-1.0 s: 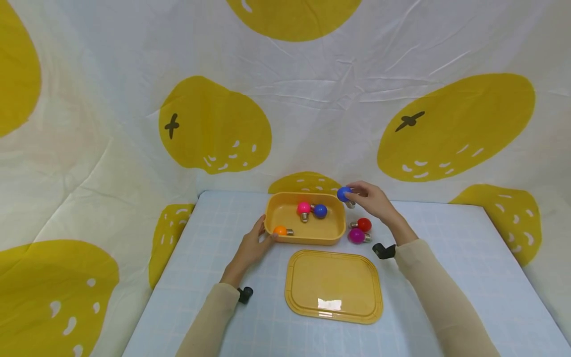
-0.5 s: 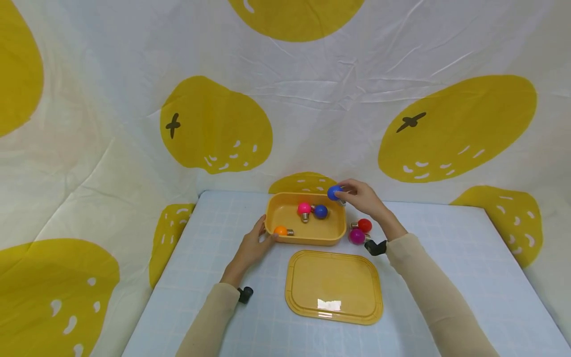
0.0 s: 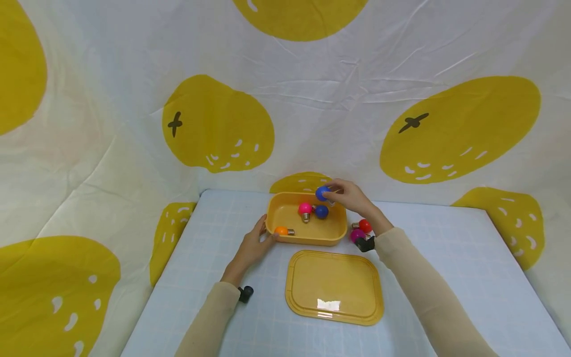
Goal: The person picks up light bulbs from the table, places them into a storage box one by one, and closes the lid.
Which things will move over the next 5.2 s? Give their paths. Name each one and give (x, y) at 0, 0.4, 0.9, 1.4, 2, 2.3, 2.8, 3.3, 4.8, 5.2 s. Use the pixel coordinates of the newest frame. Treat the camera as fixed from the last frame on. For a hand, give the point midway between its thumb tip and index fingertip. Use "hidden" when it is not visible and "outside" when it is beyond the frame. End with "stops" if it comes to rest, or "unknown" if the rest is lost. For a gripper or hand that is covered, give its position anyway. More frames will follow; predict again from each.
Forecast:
blue light bulb: (323, 193) (312, 196) (301, 198) (321, 228) stops
right hand: (322, 192) (311, 194) (299, 196) (297, 195) (317, 191) (334, 193) (355, 205) (369, 211) (369, 221) (367, 224)

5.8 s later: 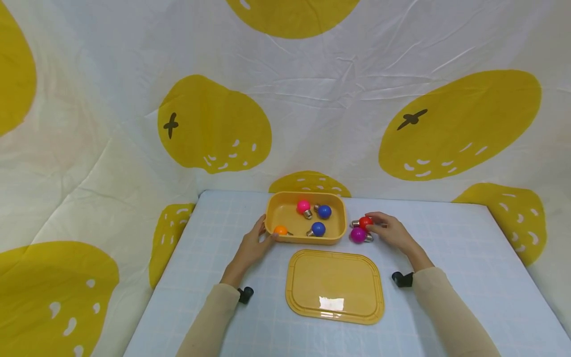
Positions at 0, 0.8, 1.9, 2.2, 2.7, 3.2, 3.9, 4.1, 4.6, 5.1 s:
red light bulb: (364, 222) (365, 222) (368, 216) (366, 211) (360, 207) (348, 200) (330, 193) (325, 193) (311, 196) (303, 199)
right hand: (366, 222) (367, 221) (370, 214) (368, 211) (362, 206) (349, 199) (330, 192) (323, 192) (310, 195) (302, 197)

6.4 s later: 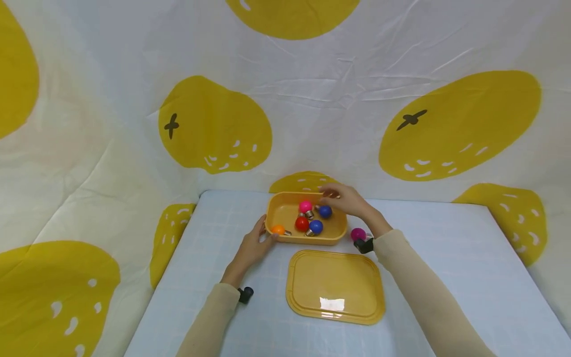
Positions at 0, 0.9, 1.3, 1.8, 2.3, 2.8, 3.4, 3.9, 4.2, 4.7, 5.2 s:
purple light bulb: (359, 234) (359, 234) (359, 234) (359, 234) (360, 236) (360, 236) (358, 235) (359, 235) (360, 233) (361, 223) (352, 216)
right hand: (320, 198) (353, 215) (367, 224) (370, 232) (368, 236) (368, 238) (369, 239) (370, 237) (371, 234) (372, 225) (363, 215)

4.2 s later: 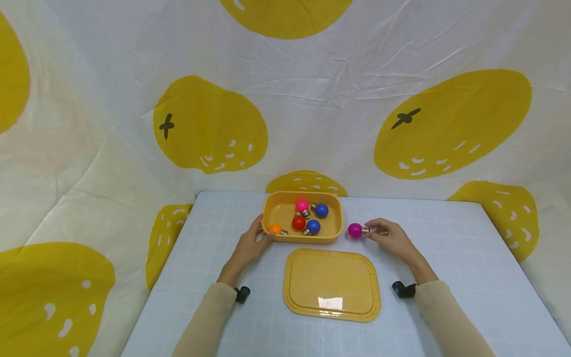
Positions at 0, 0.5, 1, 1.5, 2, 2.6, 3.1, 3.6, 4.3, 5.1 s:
purple light bulb: (356, 231) (357, 222) (348, 214) (332, 204) (321, 200) (302, 198) (291, 199) (286, 200) (286, 210) (286, 210)
right hand: (367, 232) (368, 223) (359, 214) (343, 203) (330, 198) (310, 196) (299, 196) (292, 195) (295, 191) (303, 194)

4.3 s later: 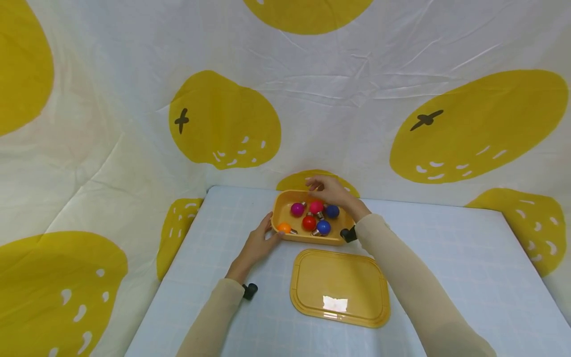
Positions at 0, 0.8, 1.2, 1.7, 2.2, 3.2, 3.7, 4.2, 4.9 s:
left hand: (276, 223) (276, 223) (276, 224) (276, 232) (281, 245) (295, 265) (298, 270) stops
right hand: (307, 191) (314, 194) (324, 195) (343, 204) (362, 220) (384, 263) (386, 277) (387, 281) (387, 281)

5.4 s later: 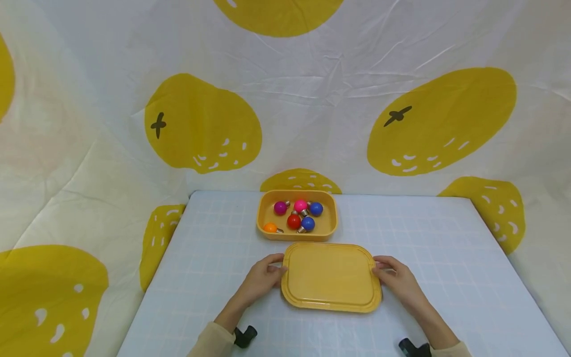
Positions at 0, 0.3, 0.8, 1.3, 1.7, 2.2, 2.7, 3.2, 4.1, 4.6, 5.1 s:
yellow plastic lid: (331, 277) (332, 274) (334, 270) (333, 266) (331, 265) (328, 262) (327, 259) (327, 252) (324, 242) stops
left hand: (285, 266) (284, 263) (284, 262) (281, 258) (280, 258) (277, 254) (274, 253) (272, 250) stops
right hand: (373, 266) (376, 264) (378, 258) (380, 255) (377, 257) (375, 255) (374, 256) (375, 253) (372, 251) stops

